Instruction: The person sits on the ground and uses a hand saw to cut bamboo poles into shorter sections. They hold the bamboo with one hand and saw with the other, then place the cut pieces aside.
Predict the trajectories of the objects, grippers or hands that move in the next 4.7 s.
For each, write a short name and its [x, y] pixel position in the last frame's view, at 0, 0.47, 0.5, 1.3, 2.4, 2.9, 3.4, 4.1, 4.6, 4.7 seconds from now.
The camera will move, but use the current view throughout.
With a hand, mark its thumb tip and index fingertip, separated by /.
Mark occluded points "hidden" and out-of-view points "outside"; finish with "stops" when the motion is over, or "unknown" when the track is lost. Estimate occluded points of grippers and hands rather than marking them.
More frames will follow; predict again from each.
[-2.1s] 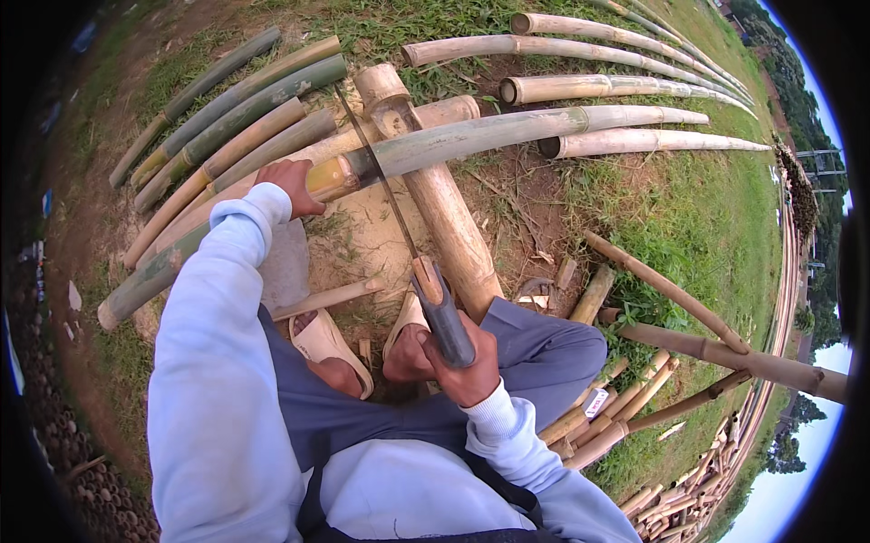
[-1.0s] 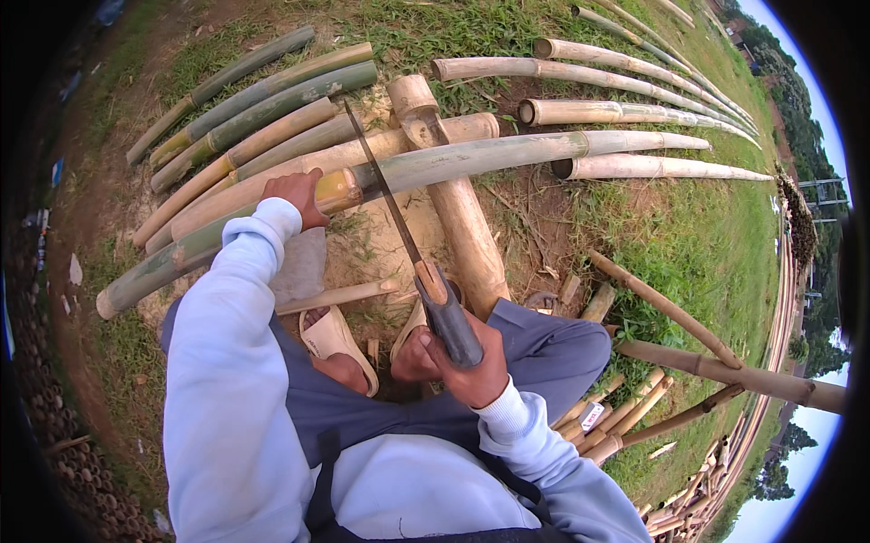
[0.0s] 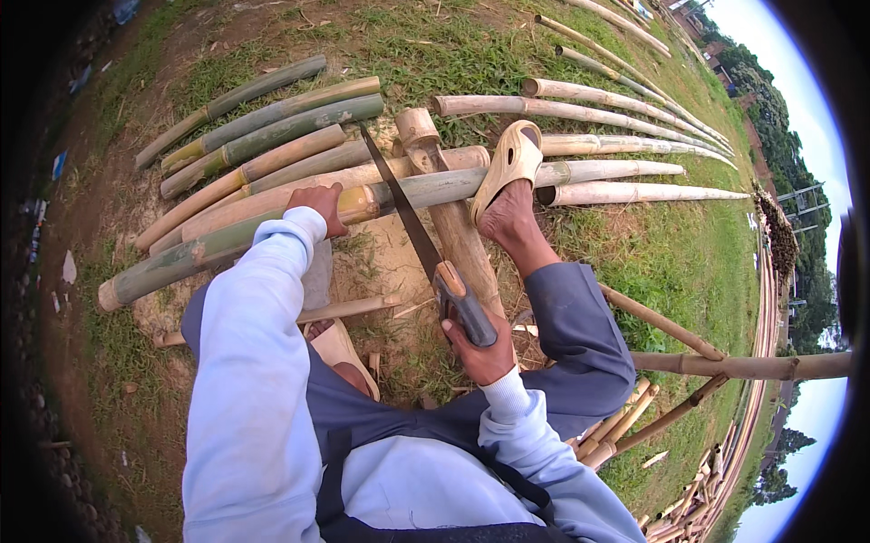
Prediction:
hand saw: [426, 252] [425, 263] [427, 260] [455, 301] [430, 246] [425, 249] [429, 259] [432, 276] [428, 278] [430, 283]
long grey-green bamboo pole: [428, 189] [417, 194] [420, 191] [429, 188] [421, 167] [415, 169] stops
left hand: [342, 231]/[332, 197] [336, 234]/[325, 202] [337, 234]/[325, 201] [333, 231]/[323, 198] [329, 211]/[319, 174] [322, 207]/[317, 176] stops
right hand: [442, 327]/[450, 310] [446, 341]/[453, 330] [447, 339]/[454, 328] [488, 404]/[495, 390] [449, 326]/[458, 318] [445, 325]/[452, 317] [451, 340]/[456, 327] [452, 361]/[457, 346] [448, 361]/[450, 348] [447, 363]/[449, 350]

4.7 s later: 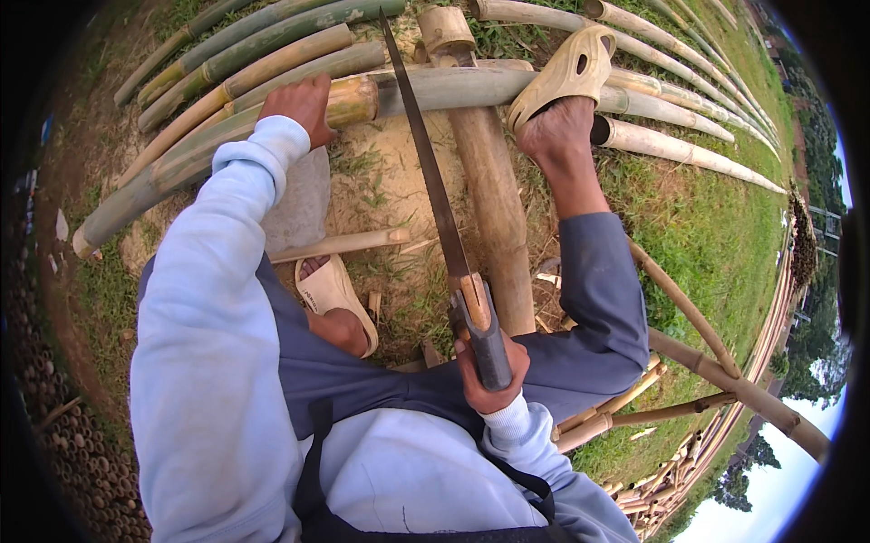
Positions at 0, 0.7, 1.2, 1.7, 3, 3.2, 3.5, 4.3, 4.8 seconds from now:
hand saw: [450, 236] [445, 229] [447, 250] [450, 255] [422, 97] [434, 190] [427, 159] [403, 70] [396, 63]
long grey-green bamboo pole: [446, 88] [446, 86] [446, 87] [447, 86] [459, 83] [448, 84] [442, 82] [447, 80] [442, 69]
left hand: [324, 126]/[316, 90] [323, 125]/[314, 88] [325, 126]/[314, 91] [323, 131]/[314, 92] [334, 121]/[323, 83] [325, 126]/[314, 90] [323, 125]/[309, 91] [327, 123]/[315, 84] [326, 106]/[314, 76]
right hand: [458, 341]/[463, 327] [457, 336]/[461, 321] [454, 354]/[459, 326] [461, 373]/[463, 346] [428, 194]/[436, 190] [438, 308]/[446, 286] [442, 271]/[448, 259] [408, 149]/[419, 150] [400, 142]/[410, 135]

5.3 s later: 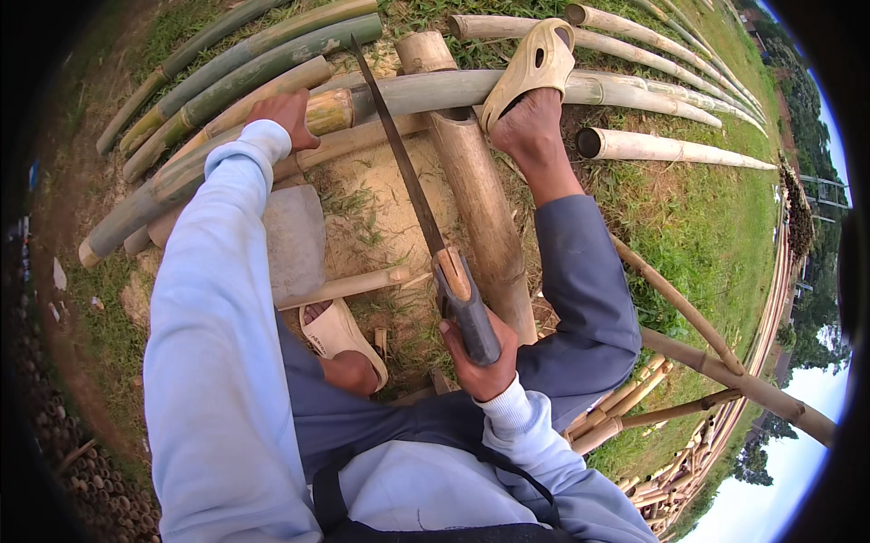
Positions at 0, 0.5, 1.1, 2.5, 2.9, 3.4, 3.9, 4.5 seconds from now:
hand saw: [426, 220] [379, 86] [394, 126] [398, 127] [439, 262] [434, 255] [414, 193] [427, 209]
right hand: [444, 329]/[449, 309] [389, 163]/[400, 166] [405, 212]/[412, 210] [408, 208]/[415, 200] [455, 363]/[458, 339] [449, 360]/[455, 336] [427, 289]/[434, 266] [451, 312]/[457, 302]

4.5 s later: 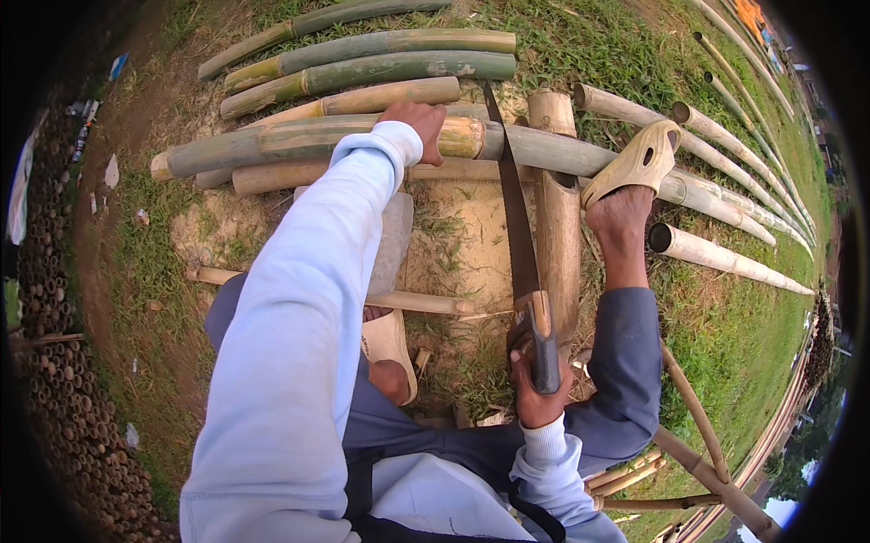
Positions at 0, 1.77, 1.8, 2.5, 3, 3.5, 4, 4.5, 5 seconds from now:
hand saw: [522, 258] [512, 271] [514, 245] [512, 239] [512, 253] [511, 278] [508, 271] [621, 284] [736, 457]
long grey-green bamboo pole: [541, 149] [555, 157] [557, 157] [566, 155] [566, 153] [563, 153] [602, 165] stops
short green-yellow bamboo section: hidden hidden hidden hidden hidden hidden [320, 124] [315, 90] [338, 102]
left hand: [434, 157]/[428, 122] [429, 162]/[425, 124] [431, 162]/[427, 124] [426, 153]/[423, 115] [421, 153]/[425, 109] [421, 155]/[424, 111] [413, 147]/[421, 108] [424, 87]/[433, 47] [369, 82]/[372, 69]
right hand: [513, 356]/[520, 349] [505, 353]/[514, 334] [505, 334]/[514, 316] [501, 324]/[510, 313] [503, 336]/[509, 319] [499, 366]/[507, 349] [498, 359]/[506, 346] [573, 383]/[585, 381] [662, 513]/[666, 513]

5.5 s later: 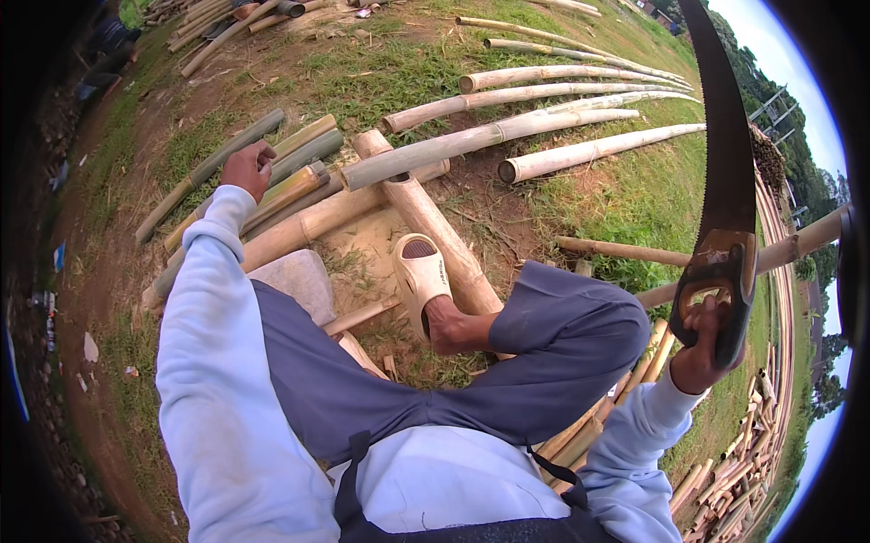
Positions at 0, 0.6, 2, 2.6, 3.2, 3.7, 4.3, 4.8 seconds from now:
hand saw: [727, 204] [586, 144] [551, 148] [559, 142] [537, 142] [538, 136] [549, 146] [549, 145]
long grey-green bamboo pole: [469, 141] [497, 122] [496, 155] [415, 186] [423, 180] stops
thin tan bamboo measuring stick: [334, 326] [334, 326] [334, 326] [334, 326] [297, 347] [301, 347] [326, 317] [318, 303]
left hand: [269, 165]/[271, 155] [384, 171]/[378, 160] [399, 220]/[384, 196] [291, 269]/[281, 239] [358, 329]/[354, 314] [347, 332]/[342, 317] [337, 324]/[329, 310] [318, 319]/[309, 298]
right hand: [708, 301]/[708, 306] [577, 207]/[583, 211] [539, 214]/[547, 213] [550, 205]/[555, 210] [542, 204]/[543, 213] [531, 206]/[537, 204] stops

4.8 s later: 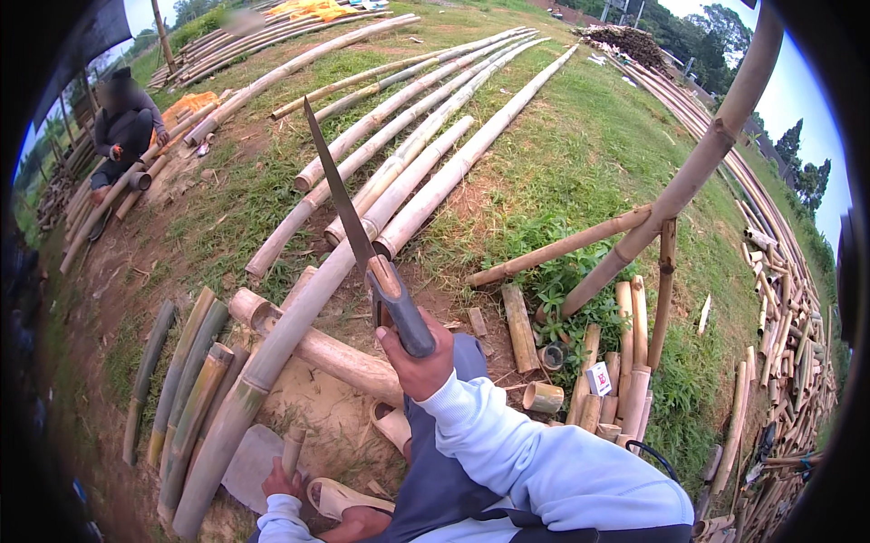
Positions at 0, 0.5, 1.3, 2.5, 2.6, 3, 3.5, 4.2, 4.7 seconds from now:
hand saw: [362, 244] [362, 237] [378, 240] [391, 239] [389, 241] [391, 239] [425, 240] [352, 304] [322, 351]
thin tan bamboo measuring stick: [288, 464] [237, 485] [228, 446] [217, 429] [218, 431] [208, 423] [216, 420] [220, 418] [217, 426]
left hand: [298, 476]/[279, 462] [275, 450]/[248, 441] [299, 381]/[279, 375] [290, 354]/[272, 349] [292, 360]/[275, 353] [263, 343]/[246, 325] [279, 347]/[257, 335] [280, 347]/[260, 338] [271, 341]/[260, 335]
right hand: [379, 334]/[387, 319] [389, 325]/[394, 315] [421, 297]/[426, 312] [437, 295]/[443, 308] [436, 298]/[442, 310] [431, 307]/[437, 315] [452, 312]/[458, 307] [398, 354]/[397, 339] [372, 389]/[374, 376]

